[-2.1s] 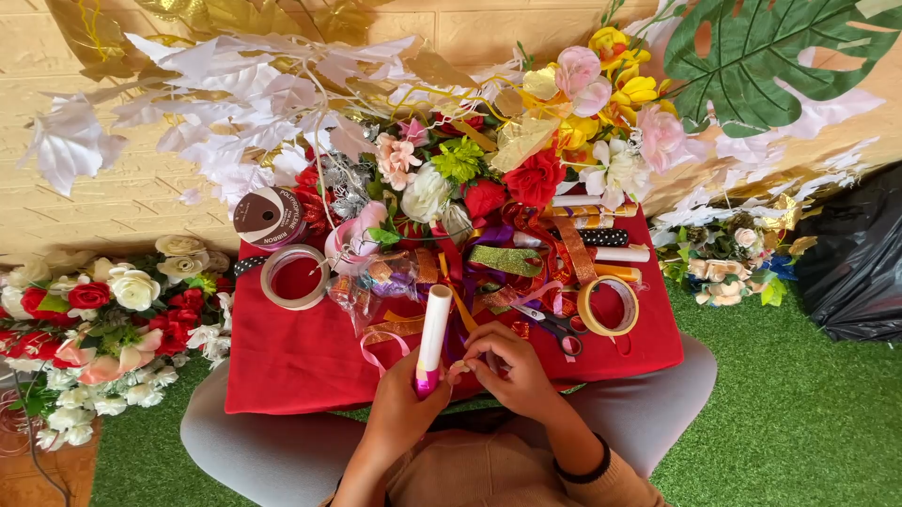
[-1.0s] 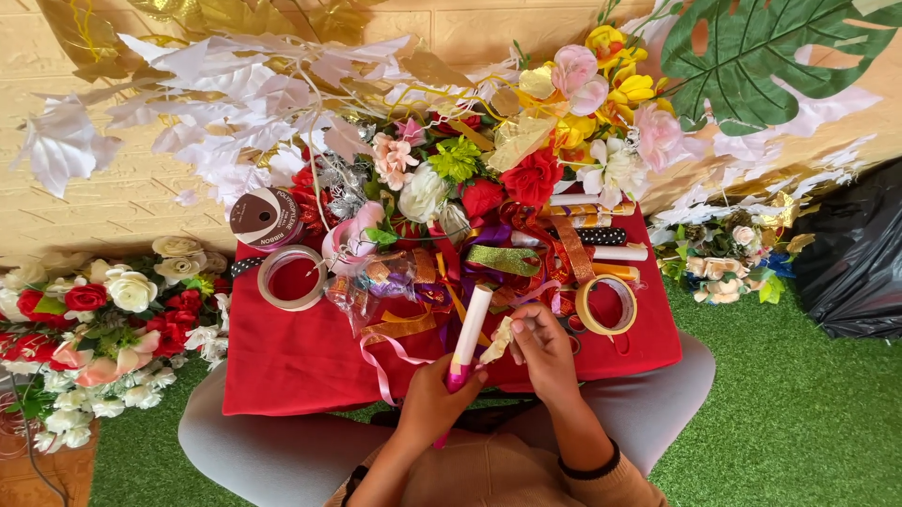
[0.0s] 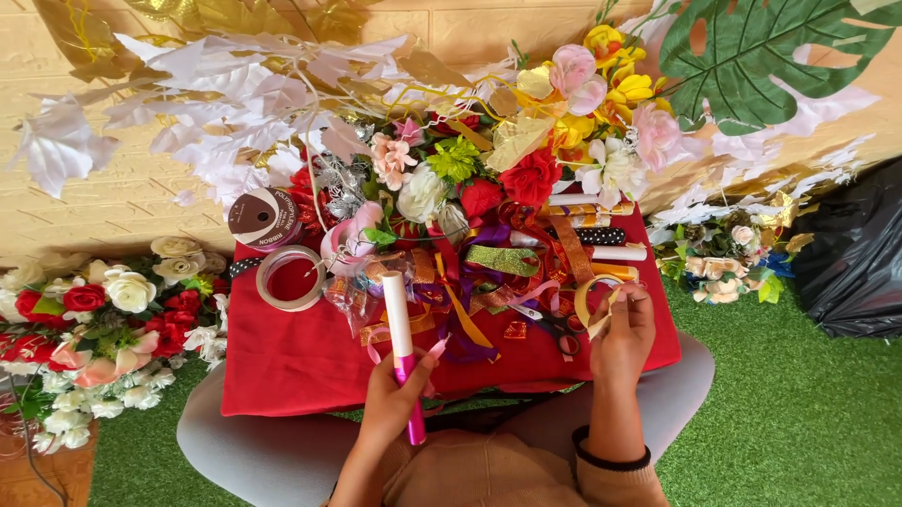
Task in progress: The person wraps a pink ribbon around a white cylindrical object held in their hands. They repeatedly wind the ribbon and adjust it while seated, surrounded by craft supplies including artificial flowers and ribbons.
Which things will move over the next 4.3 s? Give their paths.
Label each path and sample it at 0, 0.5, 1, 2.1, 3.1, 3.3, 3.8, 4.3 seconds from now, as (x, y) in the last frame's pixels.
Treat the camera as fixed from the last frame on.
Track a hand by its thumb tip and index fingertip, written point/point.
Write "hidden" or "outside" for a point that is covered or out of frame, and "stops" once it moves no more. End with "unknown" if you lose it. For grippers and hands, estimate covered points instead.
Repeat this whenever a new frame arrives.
white and magenta tube: (404, 358) (396, 355) (400, 354) (445, 360) (445, 356) (446, 352) (452, 349) (461, 349)
pink satin ribbon: (437, 348) (427, 345) (432, 342) (467, 353) (492, 358) (489, 357) (480, 349) (460, 354)
cream strip of tape backing: (602, 321) (582, 320) (616, 279) hidden hidden hidden hidden hidden
left hand: (431, 358)/(433, 362) (422, 358)/(424, 359) (426, 356)/(430, 358) (471, 366)/(472, 363) (441, 367)/(466, 348) (448, 364)/(459, 355) (448, 358)/(460, 342) (462, 359)/(468, 342)
right hand: (622, 294)/(620, 293) (603, 292)/(602, 290) (639, 270)/(636, 271) (472, 350)/(473, 352) (505, 339)/(484, 335) (492, 347)/(473, 336) (489, 346)/(477, 336) (472, 358)/(470, 335)

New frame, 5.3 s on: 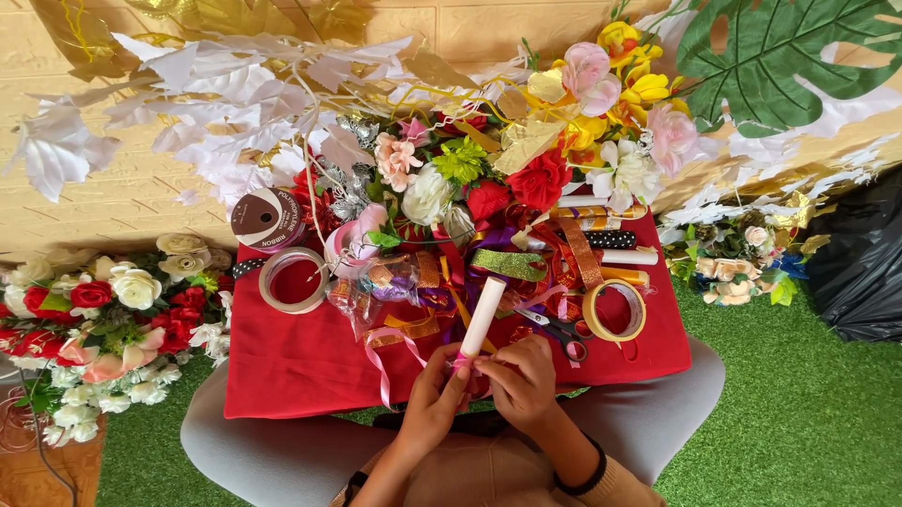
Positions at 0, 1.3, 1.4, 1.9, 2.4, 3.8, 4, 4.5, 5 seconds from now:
white and magenta tube: (465, 356) (467, 357) (467, 357) (469, 357) (464, 353) (467, 367) (473, 383) (490, 411) (485, 386)
pink satin ribbon: (462, 362) (460, 364) (460, 364) (471, 367) (470, 357) (468, 370) (470, 387) (490, 400) (483, 378)
left hand: (467, 369)/(474, 352) (459, 366)/(459, 363) (459, 368)/(458, 362) (476, 380)/(461, 352) (470, 371)/(459, 343) (460, 379)/(467, 356) (468, 397)/(476, 372) (471, 427)/(494, 393) (468, 409)/(482, 381)
right hand: (488, 359)/(477, 361) (473, 369)/(472, 342) (474, 369)/(472, 343) (478, 365)/(480, 340) (482, 362)/(481, 342) (492, 363)/(488, 358) (493, 374)/(488, 369) (498, 376)/(489, 382) (488, 360)/(475, 358)

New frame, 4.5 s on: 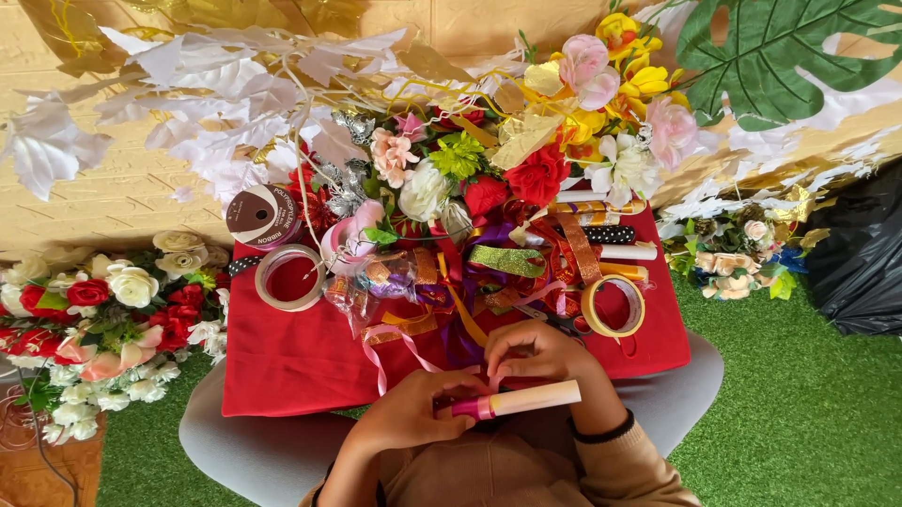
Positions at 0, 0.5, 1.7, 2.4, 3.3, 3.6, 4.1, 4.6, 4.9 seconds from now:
white and magenta tube: (489, 407) (485, 382) (477, 350) (475, 348) (453, 328) (421, 250) (407, 191) (398, 166) (436, 183)
pink satin ribbon: (489, 396) (482, 374) (474, 352) (474, 351) (493, 319) (482, 272) (547, 183) (549, 241) (468, 234)
left hand: (470, 423)/(493, 389) (467, 405)/(481, 377) (468, 369)/(454, 336) (472, 363)/(455, 381) (445, 343)/(427, 332) (417, 277)/(393, 274) (398, 223)/(376, 242) (386, 198)/(368, 226) (424, 206)/(408, 203)
right hand: (498, 372)/(489, 378) (487, 356)/(474, 354) (475, 351)/(471, 339) (470, 353)/(470, 347) (523, 325)/(527, 323) (526, 317)/(514, 300) (633, 219)/(739, 149) (761, 227)/(743, 239) (720, 187)/(739, 156)

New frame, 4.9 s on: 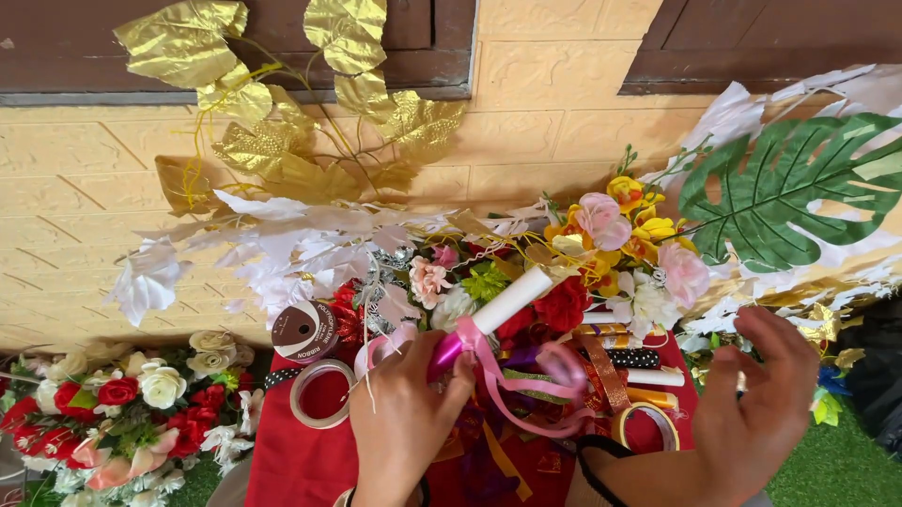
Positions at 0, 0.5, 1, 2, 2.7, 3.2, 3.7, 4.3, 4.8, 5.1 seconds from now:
white and magenta tube: (471, 331) (505, 351) (498, 347) (489, 340) (497, 341) (499, 343) (494, 340) (490, 345) stops
pink satin ribbon: (500, 380) (506, 359) (545, 402) (501, 350) (515, 348) (515, 350) (517, 349) (499, 356) stops
left hand: (461, 353)/(445, 347) (496, 368)/(481, 354) (488, 365)/(473, 358) (487, 356)/(471, 342) (493, 362)/(475, 346) (489, 356)/(481, 351) (490, 350)/(471, 347) (490, 355)/(473, 351) (487, 351)/(484, 346) (476, 346)/(483, 345)
right hand: (732, 348)/(745, 323) (512, 384)/(522, 360) (673, 318)/(697, 301) (498, 359)/(500, 338) (497, 353)/(501, 339) (497, 355)/(502, 338) (519, 354)/(513, 356) (507, 367)/(500, 377) stops

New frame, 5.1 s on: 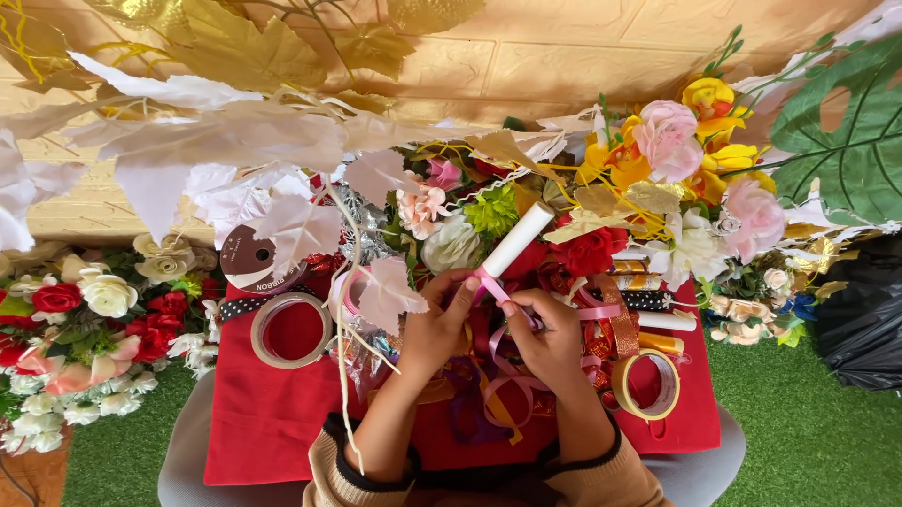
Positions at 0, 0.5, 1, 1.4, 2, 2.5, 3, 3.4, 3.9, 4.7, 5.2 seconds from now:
white and magenta tube: (486, 276) (494, 286) (463, 268) (500, 288) (487, 272) (491, 280) (498, 284) (496, 281) (494, 279) (496, 276) (488, 280)
pink satin ribbon: (498, 290) (503, 295) (513, 272) (540, 263) (504, 286) (520, 292) (516, 288) (513, 287) (512, 287) (509, 284) (495, 290)
left hand: (473, 277)/(480, 274) (475, 281)/(496, 299) (451, 262)/(458, 270) (499, 299)/(466, 259) (488, 290)/(476, 264) (469, 281)/(487, 291) (477, 282)/(492, 309) (487, 289)/(497, 303) (479, 286)/(489, 302) (478, 284)/(490, 306) (490, 289)/(485, 286)
right hand: (507, 300)/(497, 311) (511, 294)/(502, 307) (535, 291)/(523, 294) (556, 279)/(548, 272) (518, 298)/(508, 304) (526, 305)/(523, 285) (499, 299)/(505, 284) (500, 291)/(500, 289) (508, 290)/(508, 289) (502, 291)/(503, 285) (504, 294)/(494, 303)

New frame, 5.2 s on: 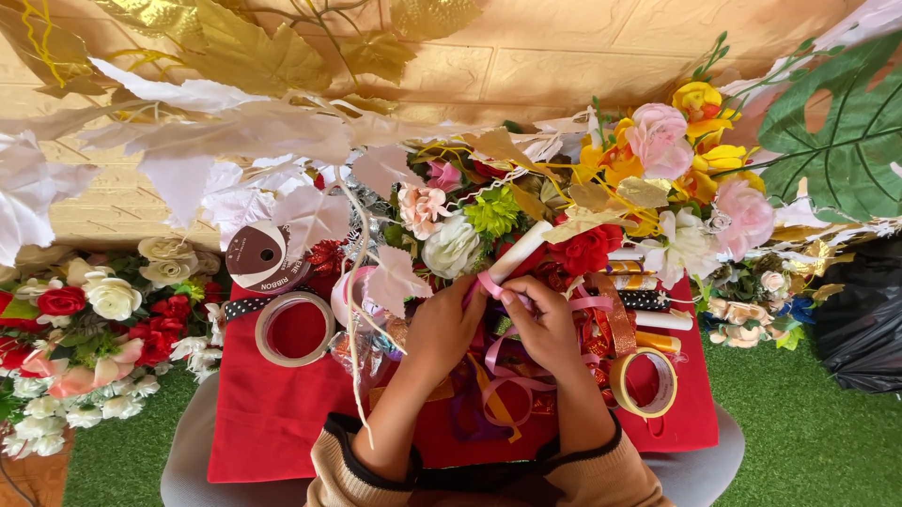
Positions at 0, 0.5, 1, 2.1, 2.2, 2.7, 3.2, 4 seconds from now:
left hand: (489, 287)/(484, 286) (472, 276)/(481, 275) (471, 281)/(484, 278) (486, 293)/(493, 290) (484, 290)/(492, 288) (474, 286)/(491, 290) (476, 287)/(494, 294) (489, 292)/(496, 320)

